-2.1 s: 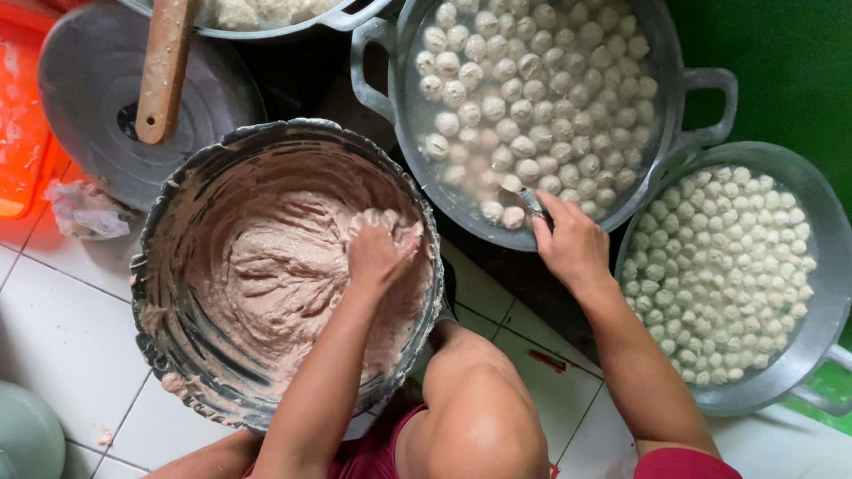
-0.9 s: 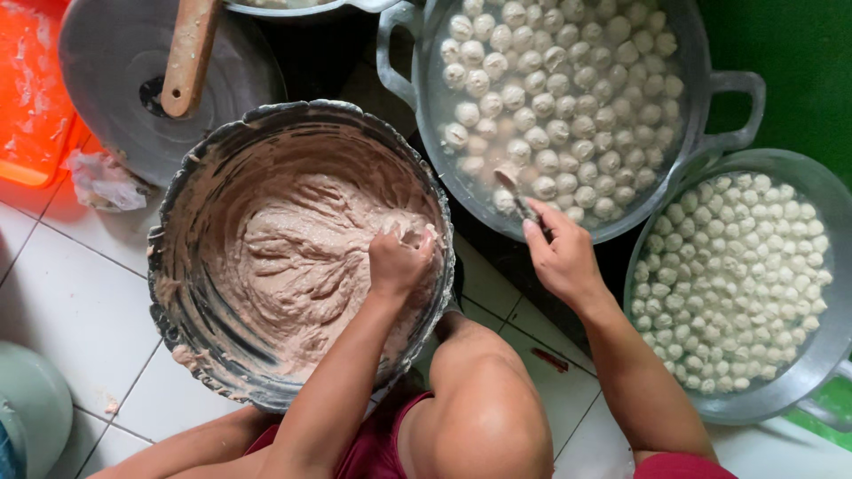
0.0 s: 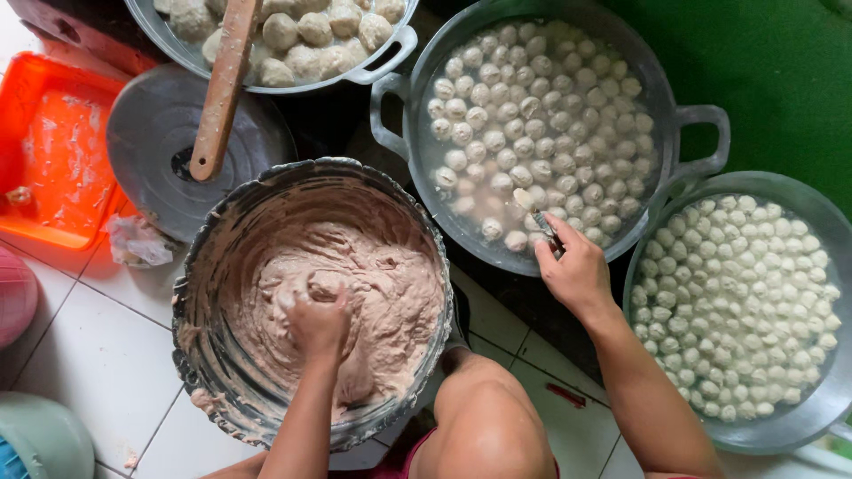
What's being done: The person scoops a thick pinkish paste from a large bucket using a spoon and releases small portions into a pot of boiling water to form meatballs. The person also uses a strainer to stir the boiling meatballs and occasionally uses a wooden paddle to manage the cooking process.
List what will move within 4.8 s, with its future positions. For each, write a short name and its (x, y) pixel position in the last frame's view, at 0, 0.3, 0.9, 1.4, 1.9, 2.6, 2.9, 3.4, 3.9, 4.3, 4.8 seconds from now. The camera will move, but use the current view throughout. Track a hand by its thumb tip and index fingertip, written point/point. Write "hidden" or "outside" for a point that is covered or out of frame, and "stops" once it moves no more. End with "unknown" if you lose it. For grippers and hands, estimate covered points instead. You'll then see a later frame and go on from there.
small metal spoon: (537, 216) (526, 218) (450, 262) (448, 268) (434, 287) (434, 283) (442, 274) (462, 199) (432, 259) (443, 266) (480, 193)
left hand: (345, 283)/(307, 274) (334, 295)/(299, 303) (441, 264)/(424, 259) (429, 280)/(407, 265) (397, 261)/(396, 260) (429, 276)/(419, 268) (421, 291)/(401, 276) (398, 275)/(399, 268) (425, 267)/(411, 261) (426, 277)/(404, 270) (425, 272)/(412, 274)
right hand: (539, 242)/(545, 214) (531, 240)/(537, 215) (473, 283)/(462, 260) (468, 284)/(451, 269) (462, 291)/(445, 269) (450, 291)/(438, 279) (459, 282)/(444, 270) (473, 210)/(464, 197) (453, 271)/(445, 252) (459, 272)/(445, 263) (486, 217)/(483, 199)

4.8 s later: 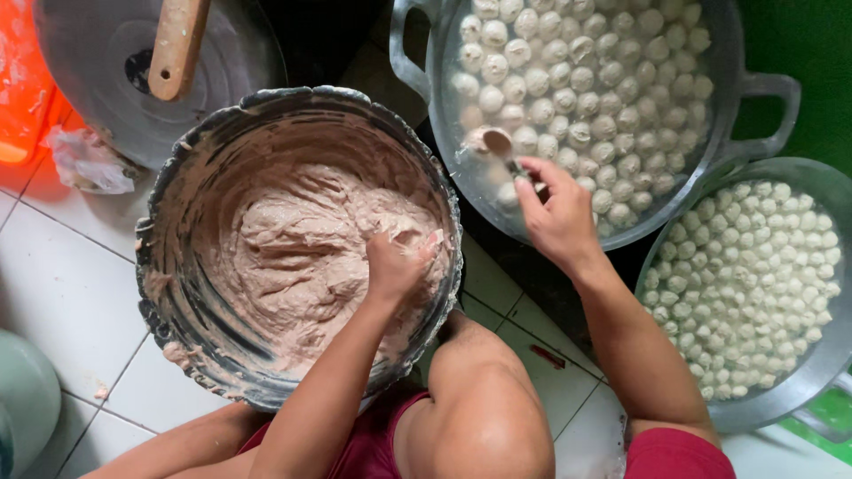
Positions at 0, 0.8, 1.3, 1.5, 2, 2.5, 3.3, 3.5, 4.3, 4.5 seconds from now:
small metal spoon: (509, 158) (494, 183) (458, 237) (452, 256) (503, 181) (458, 251) (553, 166) (475, 243) (542, 206) (516, 223)
left hand: (432, 238)/(416, 238) (423, 269)/(395, 250) (444, 243)/(430, 232) (443, 246)/(434, 243) (431, 264)/(417, 257) (451, 249)/(440, 244) (438, 253)/(426, 250) (452, 253)/(442, 245) (436, 253)/(428, 246) (452, 250)/(443, 244)
right hand: (512, 187)/(511, 166) (504, 201)/(497, 180) (480, 253)/(473, 230) (469, 272)/(458, 251) (520, 200)/(520, 180) (477, 269)/(470, 249) (549, 199)/(555, 181) (496, 262)/(493, 243) (556, 222)/(559, 205) (535, 242)/(536, 222)

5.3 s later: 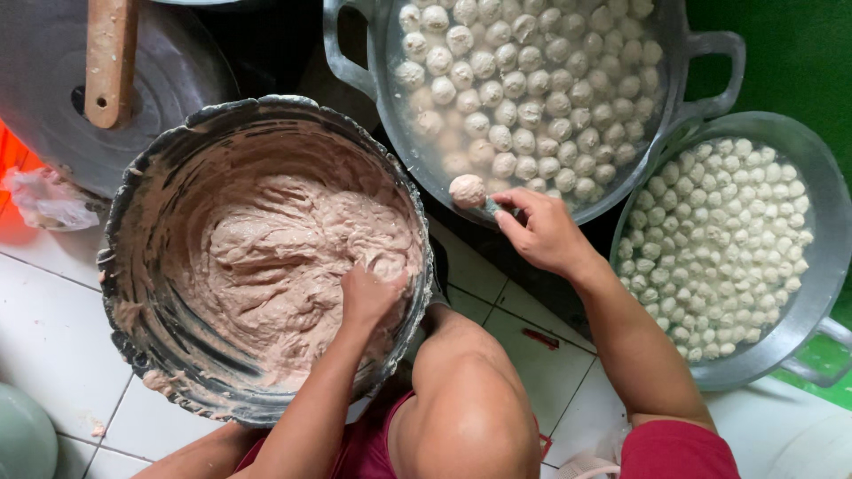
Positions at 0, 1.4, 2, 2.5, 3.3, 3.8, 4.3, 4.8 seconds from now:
small metal spoon: (486, 202) (470, 154) (430, 256) (482, 149) (427, 268) (505, 186) (523, 187) (504, 295)
left hand: (408, 272)/(381, 259) (411, 257)/(400, 249) (418, 253)/(393, 244) (403, 257)/(397, 259) (422, 255)/(416, 252) (406, 274)/(384, 259) (405, 269)/(398, 266) (375, 293)/(346, 275)
right hand: (499, 218)/(492, 200) (479, 181)/(471, 153) (447, 267)/(423, 238) (499, 175)/(493, 144) (444, 277)/(424, 248) (510, 205)/(505, 173) (531, 210)/(532, 178) (506, 307)/(514, 289)

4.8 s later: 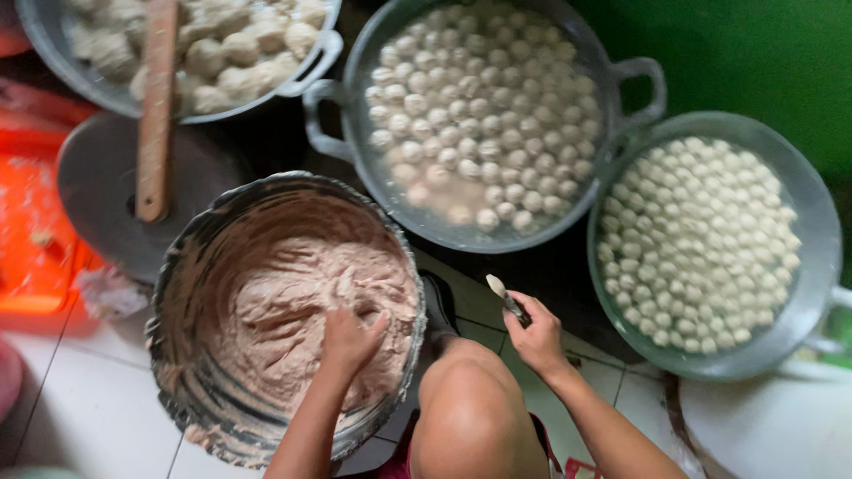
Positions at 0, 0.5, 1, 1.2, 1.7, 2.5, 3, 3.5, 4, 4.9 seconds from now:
small metal spoon: (505, 295) (531, 275) (502, 270) (451, 215) (265, 149) hidden hidden hidden hidden (283, 62)
wire strainer with wooden handle: (158, 87) (158, 87) (158, 87) (158, 87) (158, 87) (144, 49) (164, 71) (185, 95) (209, 122) (265, 78)
left hand: (386, 315)/(359, 303) (341, 375)/(311, 368) (299, 341)/(273, 308) (289, 283)/(262, 270) (310, 379)/(288, 370) (314, 390)/(316, 378) (342, 355)/(341, 334) (339, 371)/(342, 349) (315, 376)/(316, 366) (309, 388)/(303, 366)
right hand: (508, 307)/(512, 288) (523, 296)/(539, 272) (505, 290)/(511, 271) (463, 236)/(460, 214) (273, 170)/(282, 150) (156, 111)/(158, 29) unknown

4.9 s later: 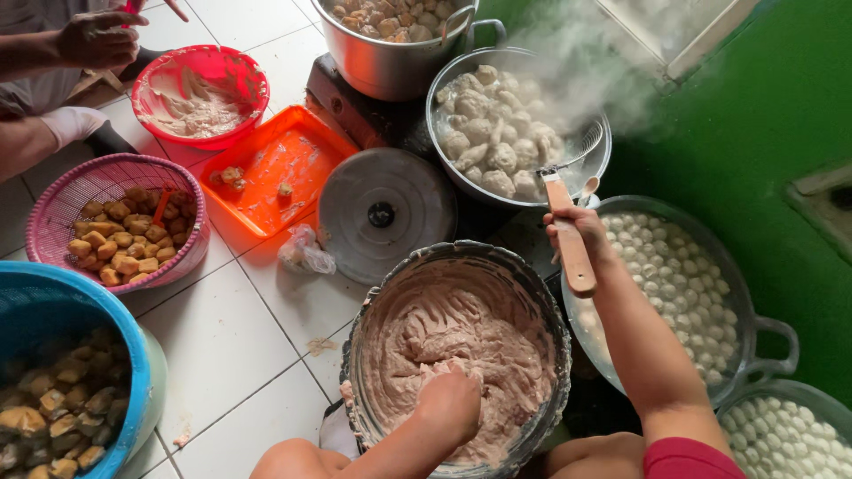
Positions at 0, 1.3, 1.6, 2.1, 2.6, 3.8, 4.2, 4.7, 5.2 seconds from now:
small metal spoon: (587, 192) (588, 170) (617, 168) (628, 170) (592, 154) (664, 320) (690, 347) (611, 360) (631, 358)
wire strainer with wooden handle: (558, 190) (574, 165) (608, 154) (625, 155) (600, 139) (587, 201) stops
left hand: (470, 405)/(467, 386) (473, 407)/(465, 399) (476, 410)/(467, 394) (473, 408)/(462, 400) (472, 410)/(462, 403) (426, 292)/(397, 281) (523, 344)/(508, 326) (586, 363)/(576, 356) (555, 358)/(538, 348)
right hand: (558, 210)/(550, 218) (567, 220)/(569, 198) (588, 212)/(592, 196) (603, 209)/(608, 193) (572, 183)/(597, 159) (665, 332)/(666, 325) (691, 361)/(697, 348) (629, 386)/(619, 360) (641, 383)/(638, 356)

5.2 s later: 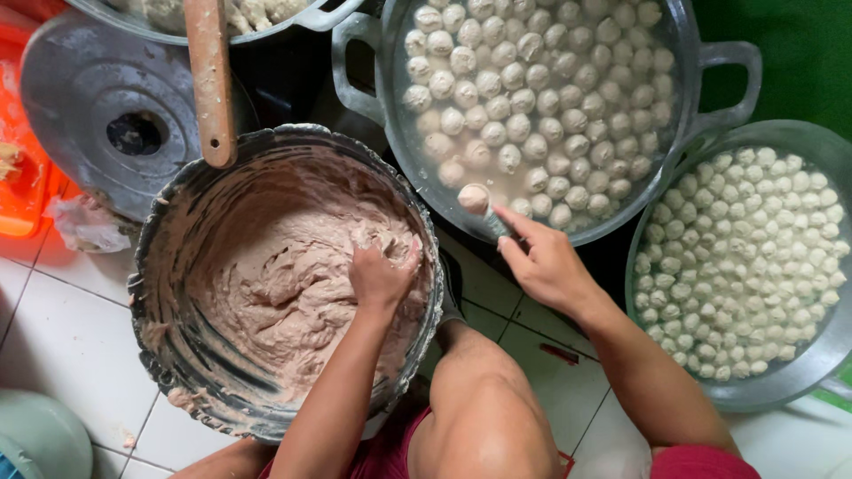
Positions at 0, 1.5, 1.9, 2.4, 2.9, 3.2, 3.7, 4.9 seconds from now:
small metal spoon: (489, 214) (473, 224) (443, 264) (499, 204) (446, 261) (526, 178) (494, 200) (435, 264)
left hand: (418, 240)/(396, 237) (427, 239)/(415, 240) (433, 244)/(422, 244) (428, 240)/(411, 241) (412, 254)/(396, 257) (350, 278)/(328, 281) (425, 240)/(414, 243) (430, 254)/(420, 252)
right hand: (505, 242)/(497, 207) (501, 245)/(494, 227) (470, 281)/(453, 262) (519, 233)/(512, 208) (474, 276)/(453, 258) (539, 203)/(543, 172) (517, 232)/(515, 219) (458, 282)/(444, 260)

